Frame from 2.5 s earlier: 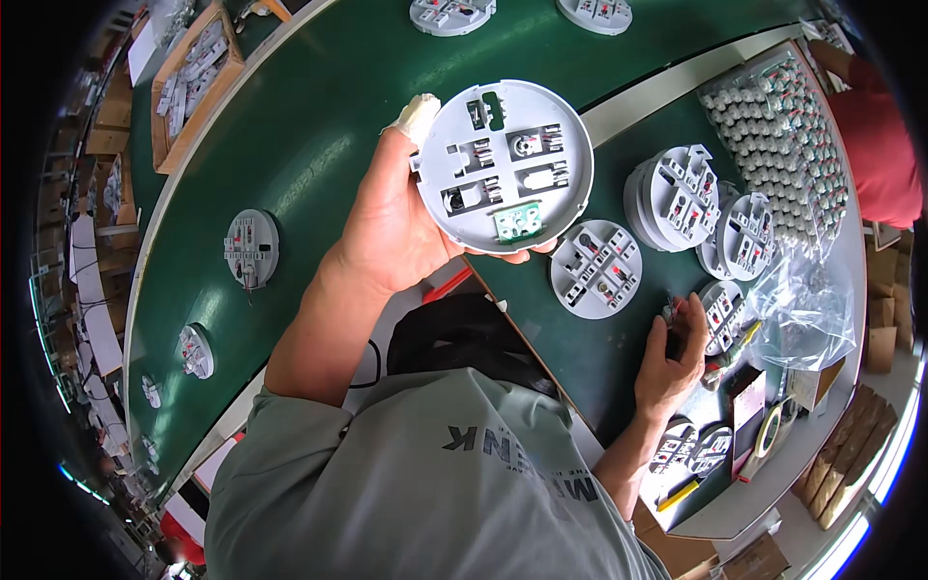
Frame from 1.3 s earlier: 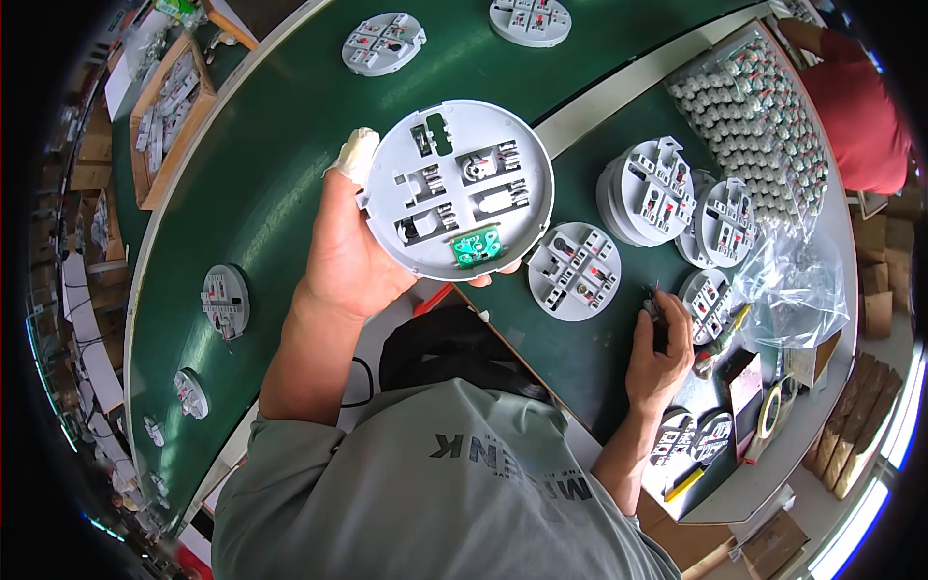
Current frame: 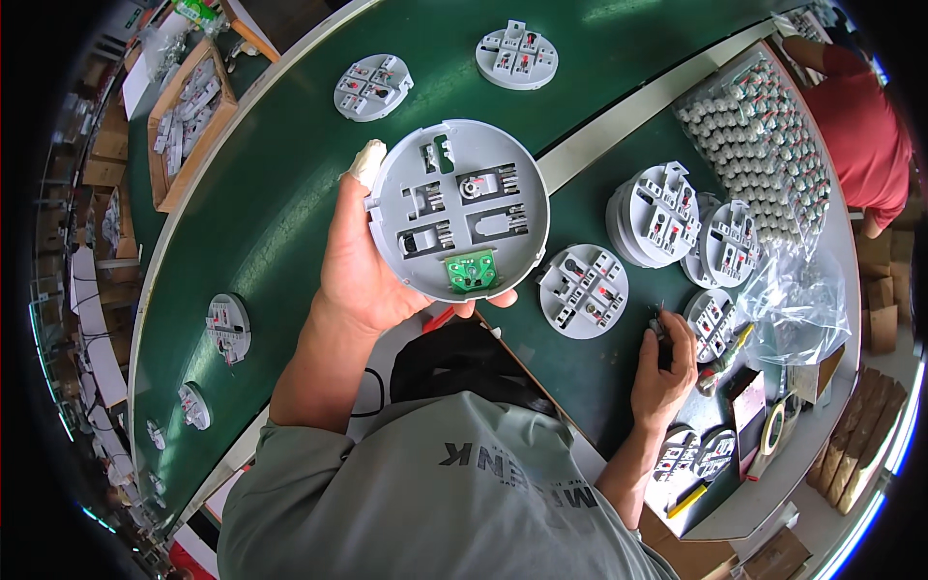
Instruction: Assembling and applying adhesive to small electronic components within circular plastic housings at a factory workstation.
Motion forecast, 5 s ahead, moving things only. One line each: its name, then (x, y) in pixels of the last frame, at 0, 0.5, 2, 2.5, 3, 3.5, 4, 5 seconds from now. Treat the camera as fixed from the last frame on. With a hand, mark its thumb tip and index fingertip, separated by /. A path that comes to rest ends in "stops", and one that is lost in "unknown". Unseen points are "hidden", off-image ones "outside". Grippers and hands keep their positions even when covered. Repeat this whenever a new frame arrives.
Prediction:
round gray plastic housing: (458, 210) (458, 216) (208, 360) stops
round gray plastic housing: (373, 87) (373, 87) (331, 123) (350, 129) (482, 196) (492, 206) stops
left hand: (364, 141)/(493, 153) (374, 145)/(497, 163) (348, 133)/(303, 99) (326, 127)/(375, 112) (369, 163)/(519, 140) (365, 174)/(518, 145) (362, 175)/(517, 144) (376, 170)/(530, 146)

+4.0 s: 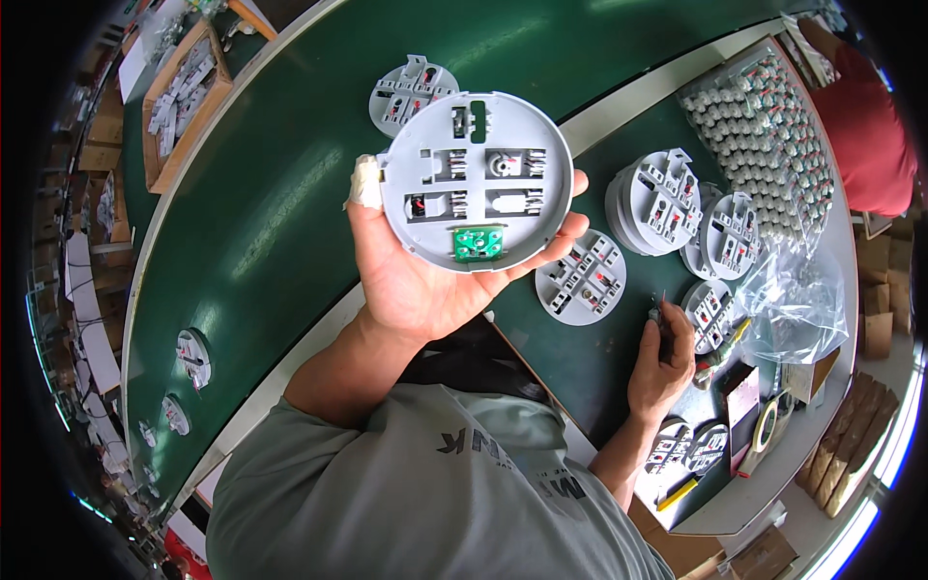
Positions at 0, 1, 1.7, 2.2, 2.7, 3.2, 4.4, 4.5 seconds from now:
round gray plastic housing: (477, 181) (476, 182) (488, 188) (454, 179) (201, 119) (207, 256) stops
round gray plastic housing: (580, 277) (580, 277) (580, 277) (580, 277) (580, 277) (580, 277) (606, 283) (614, 284)
small wired electronic component: (655, 312) (660, 311) (658, 310) (657, 297) (669, 310) (672, 308) (667, 333) (666, 332)
left hand: (345, 152)/(512, 122) (360, 147)/(525, 123) (504, 237)/(470, 91) (487, 247)/(416, 95) (243, 125)/(185, 103) (236, 183)/(186, 171) (579, 313)/(633, 226) (587, 310)/(644, 221)
right hand: (651, 327)/(663, 307) (656, 324)/(667, 303) (653, 325)/(665, 305) (657, 319)/(666, 297) (663, 320)/(673, 300) (666, 316)/(677, 298) (667, 338)/(697, 330) (664, 338)/(694, 329)

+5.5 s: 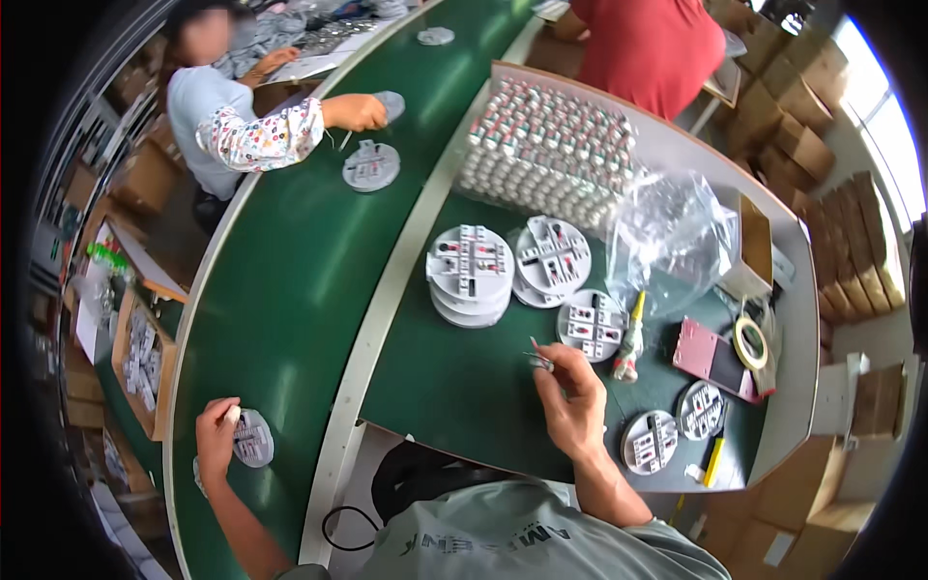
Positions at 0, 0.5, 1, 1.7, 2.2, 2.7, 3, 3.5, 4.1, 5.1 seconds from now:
round gray plastic housing: (252, 436) (301, 385) (499, 361) (498, 353) (491, 355) (489, 358) (505, 353) (509, 347) (498, 348) (505, 339)
taped tool with yellow tip: (631, 341) (631, 341) (631, 341) (631, 341) (631, 341) (631, 341) (631, 341) (631, 341) (631, 341) (650, 312)
small wired electronic component: (541, 360) (547, 347) (555, 332) (473, 389) (466, 359) (480, 358) stops
left hand: (233, 410)/(236, 403) (267, 367)/(272, 356) (464, 386)/(456, 340) (471, 396)/(469, 324) (468, 399)/(461, 336) (474, 403)/(468, 340) (487, 399)/(484, 335) (492, 393)/(484, 331) (481, 390)/(478, 329) (483, 387)/(482, 322)
right hand: (536, 373)/(537, 349) (273, 504)/(255, 462) (541, 356)/(545, 317) (492, 392)/(477, 378) (500, 380)/(483, 356) (684, 242)/(685, 241) (680, 203)/(684, 202) (665, 188)/(662, 184) (661, 296)/(656, 289) (645, 328)/(675, 298)

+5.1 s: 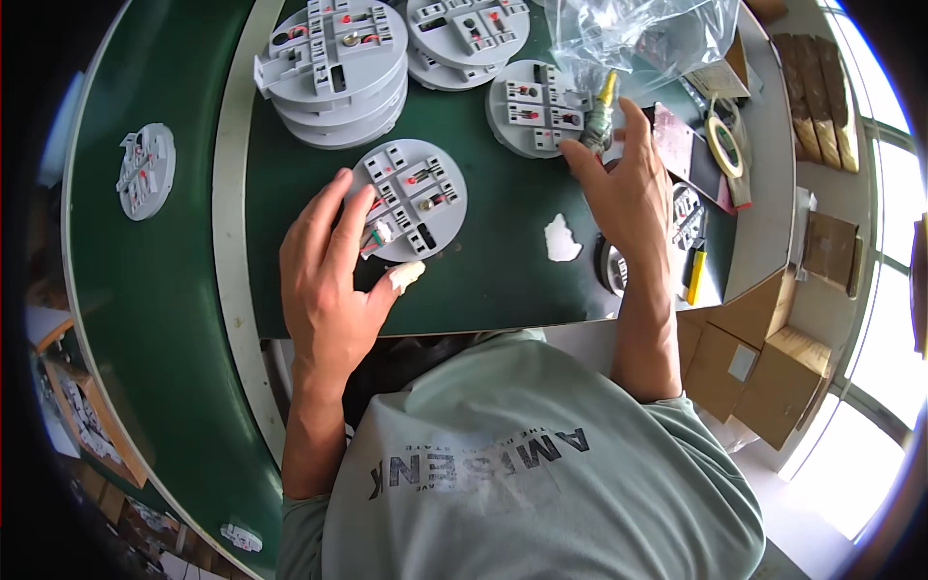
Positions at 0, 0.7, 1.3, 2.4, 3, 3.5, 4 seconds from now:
round gray plastic housing: (407, 200) (415, 180) (424, 187) (412, 183) (442, 179) (431, 287) (384, 223)
taped tool with yellow tip: (597, 122) (464, 223) (518, 203) (598, 180) stops
left hand: (400, 268)/(368, 191) (416, 247)/(361, 152) (414, 257)/(377, 163) (427, 248)/(374, 159) (481, 245)/(437, 143) (426, 296)/(424, 248) (337, 210)/(374, 202)
right hand: (596, 145)/(632, 106) (413, 242)/(400, 194) (447, 209)/(462, 170) (455, 192)/(448, 177) (677, 56)/(672, 42) outside outside

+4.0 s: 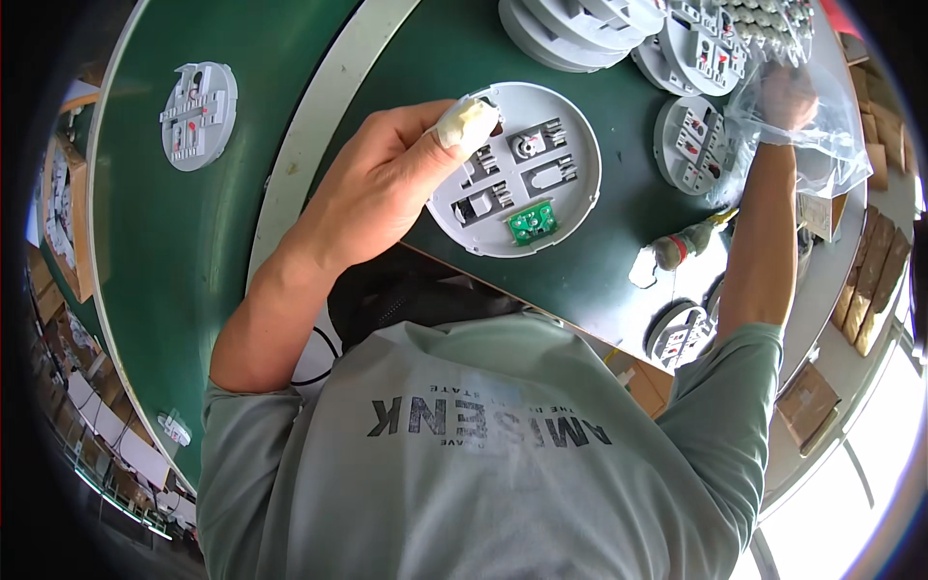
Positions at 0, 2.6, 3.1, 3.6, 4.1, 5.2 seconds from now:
round gray plastic housing: (513, 170) (204, 78) stops
round gray plastic housing: (199, 116) (190, 174) (491, 136) (534, 133) (522, 153) (546, 131)
left hand: (476, 127)/(501, 141) (187, 123)/(179, 93) (406, 110)/(387, 110) (475, 125)/(452, 132) (479, 166)/(464, 113) (492, 193)/(532, 60)
right hand: (774, 53)/(777, 58) (791, 92)/(795, 89) (739, 232)/(756, 220) (536, 183)/(548, 165) (710, 131)/(743, 100) (536, 182)/(536, 160)

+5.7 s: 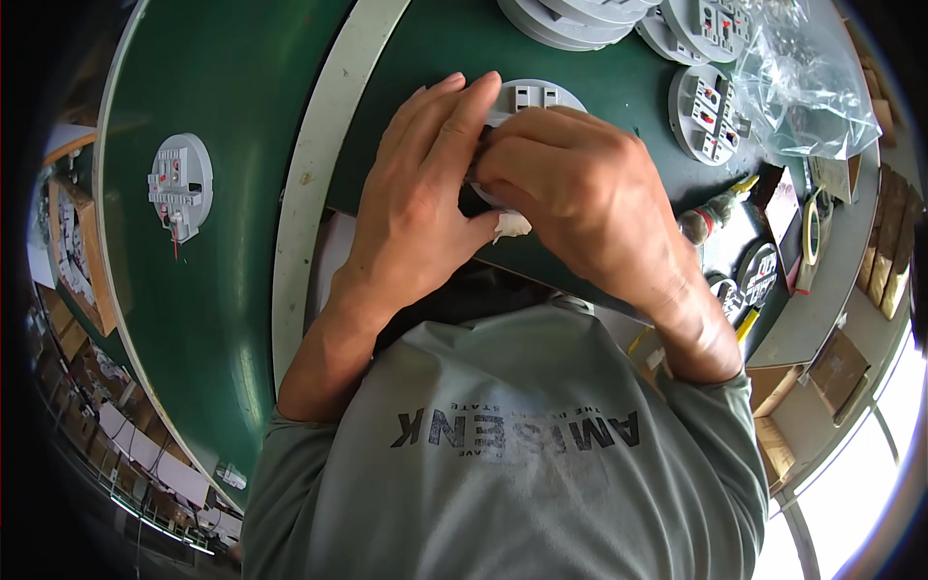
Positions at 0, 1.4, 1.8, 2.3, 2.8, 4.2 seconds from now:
round gray plastic housing: (528, 130) (595, 78) (598, 74) (614, 75) (635, 78) (639, 75)
taped tool with yellow tip: (713, 212) (637, 150) (700, 133) (775, 162) (756, 144) (756, 144)
left hand: (489, 200)/(496, 77) (552, 132)/(588, 11) (548, 130)/(593, 4) (568, 139)/(606, 8) (617, 122)/(645, 63) (644, 89)/(650, 82)
right hand: (514, 194)/(486, 171) (579, 148)/(619, 99) (625, 113)/(681, 88) (734, 139)/(761, 126) (684, 145)/(702, 94) (608, 121)/(667, 33)

